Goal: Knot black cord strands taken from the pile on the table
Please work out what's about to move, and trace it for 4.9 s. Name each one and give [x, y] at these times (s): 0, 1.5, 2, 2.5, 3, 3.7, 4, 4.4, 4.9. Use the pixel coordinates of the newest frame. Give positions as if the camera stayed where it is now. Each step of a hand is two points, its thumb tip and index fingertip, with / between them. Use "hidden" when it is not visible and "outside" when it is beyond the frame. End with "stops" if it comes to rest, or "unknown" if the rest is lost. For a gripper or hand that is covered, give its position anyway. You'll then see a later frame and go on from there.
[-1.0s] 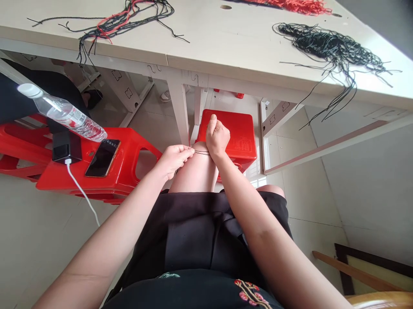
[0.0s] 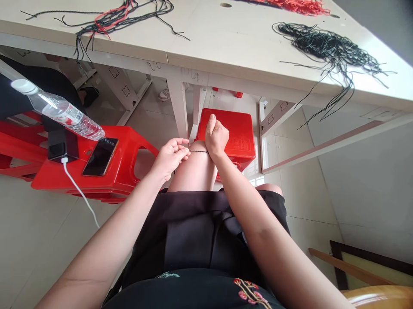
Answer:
black cord: [199, 152] [195, 153] [193, 156] [192, 155] [192, 156] [192, 154] [202, 153] [209, 137] [209, 146]
left hand: [189, 152]/[189, 143] [181, 156]/[182, 150] [183, 162]/[181, 155] [177, 157]/[176, 155] [181, 163]/[178, 159] [179, 152]/[178, 153] [201, 156]/[198, 149] [204, 152]/[211, 148] [206, 150]/[207, 144]
right hand: [213, 115]/[209, 132] [214, 117]/[209, 133] [214, 117]/[209, 134] [214, 117]/[208, 134] [215, 117]/[208, 134] [214, 117]/[208, 135] [214, 118]/[208, 134] [213, 119]/[208, 134] [222, 118]/[211, 128]

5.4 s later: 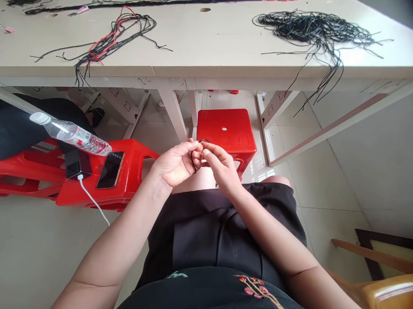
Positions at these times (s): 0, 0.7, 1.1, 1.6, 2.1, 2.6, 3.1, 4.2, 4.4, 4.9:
black cord: [201, 144] [209, 151] [213, 153] [216, 152] [216, 154] [216, 158] [196, 156] [223, 166] stops
left hand: [197, 144]/[194, 144] [209, 153]/[206, 151] [214, 155]/[203, 155] [218, 157]/[205, 155] [222, 158]/[206, 159] [215, 158]/[203, 160] [194, 157]/[183, 160] [225, 165]/[209, 167] stops
right hand: [202, 151]/[200, 145] [212, 153]/[213, 152] [215, 154]/[215, 154] [219, 156]/[221, 159] [218, 157]/[224, 154] [220, 158]/[228, 156] [295, 161]/[300, 158] [227, 171]/[224, 169] stops

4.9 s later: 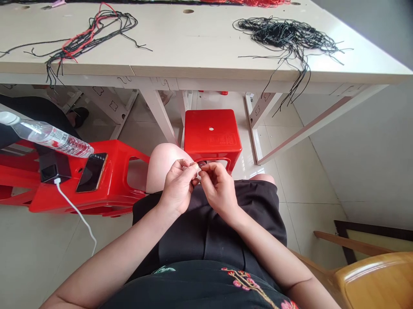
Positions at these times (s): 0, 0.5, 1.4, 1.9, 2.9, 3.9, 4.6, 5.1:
black cord: [199, 168] [198, 163] [203, 165] [201, 171] [185, 170] [177, 159] [185, 170] [172, 173]
left hand: [202, 165]/[188, 167] [199, 164]/[186, 166] [185, 177]/[181, 173] [188, 184]/[191, 178] [187, 178]/[187, 172] [161, 154]/[160, 158] [169, 173]/[166, 176] [171, 172]/[169, 177]
right hand: [202, 172]/[201, 172] [195, 172]/[196, 173] [219, 154]/[225, 163] [213, 160]/[221, 170] [186, 173]/[192, 182] [217, 157]/[217, 152] [206, 167]/[209, 173] [178, 161]/[184, 144]

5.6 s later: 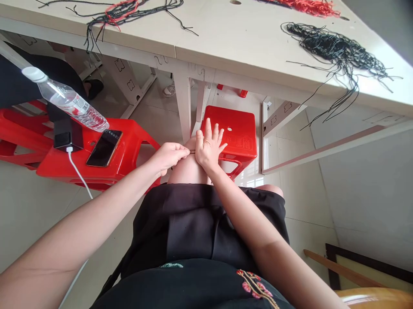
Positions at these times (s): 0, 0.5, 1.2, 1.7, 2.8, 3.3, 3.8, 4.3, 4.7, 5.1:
black cord: [192, 151] [192, 145] [196, 142] stops
left hand: [189, 155]/[186, 156] [190, 148]/[186, 148] [193, 145]/[190, 145] [192, 145]/[190, 144] [193, 145]/[188, 144] [193, 146]/[190, 143] [189, 146]/[191, 143] [193, 146]/[192, 144] [192, 145]/[190, 143] [188, 146]/[187, 141]
right hand: [197, 132]/[207, 120] [194, 123]/[204, 116] [199, 114]/[204, 116] [197, 111]/[198, 127] [196, 111]/[196, 129] [197, 112]/[196, 129] stops

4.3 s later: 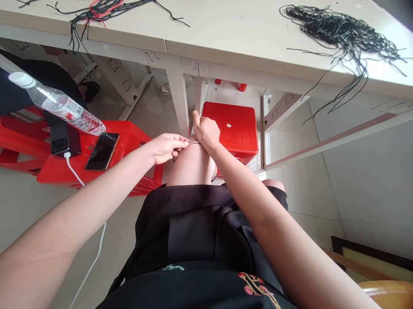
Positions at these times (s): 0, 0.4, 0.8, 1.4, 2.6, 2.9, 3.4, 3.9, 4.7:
black cord: [194, 142] [194, 141] [191, 141] [191, 142] [186, 145] [186, 145] [178, 150] [176, 149] [174, 148]
left hand: [191, 146]/[189, 144] [189, 145]/[186, 143] [185, 146]/[184, 141] [186, 144]/[184, 142] [176, 148]/[178, 142] [178, 148]/[177, 145] [161, 163]/[161, 157] [157, 153]/[154, 149] [154, 153]/[154, 147]

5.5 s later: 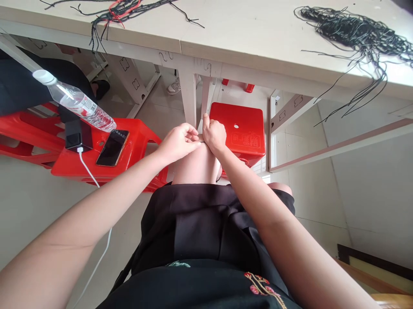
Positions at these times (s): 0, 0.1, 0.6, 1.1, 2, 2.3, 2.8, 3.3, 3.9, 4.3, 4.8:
black cord: [201, 142] [204, 141] [207, 140] [228, 101] [249, 2] [245, 8] [245, 9] [246, 10] [210, 118] [207, 147] [209, 152]
left hand: [199, 145]/[196, 137] [203, 143]/[202, 136] [203, 138]/[201, 131] [236, 97]/[215, 95] [222, 5]/outside [222, 2]/outside outside [221, 2]/outside [203, 121]/[211, 107] [198, 158]/[198, 136] [200, 159]/[213, 137]
right hand: [205, 114]/[204, 131] [206, 114]/[204, 132] [208, 118]/[204, 128] [231, 103]/[224, 113] [284, 14]/[285, 10] [279, 18]/[277, 17] [279, 18]/[273, 25] [281, 17]/[273, 24] [214, 112]/[217, 125] [206, 155]/[212, 170] [214, 158]/[209, 166]

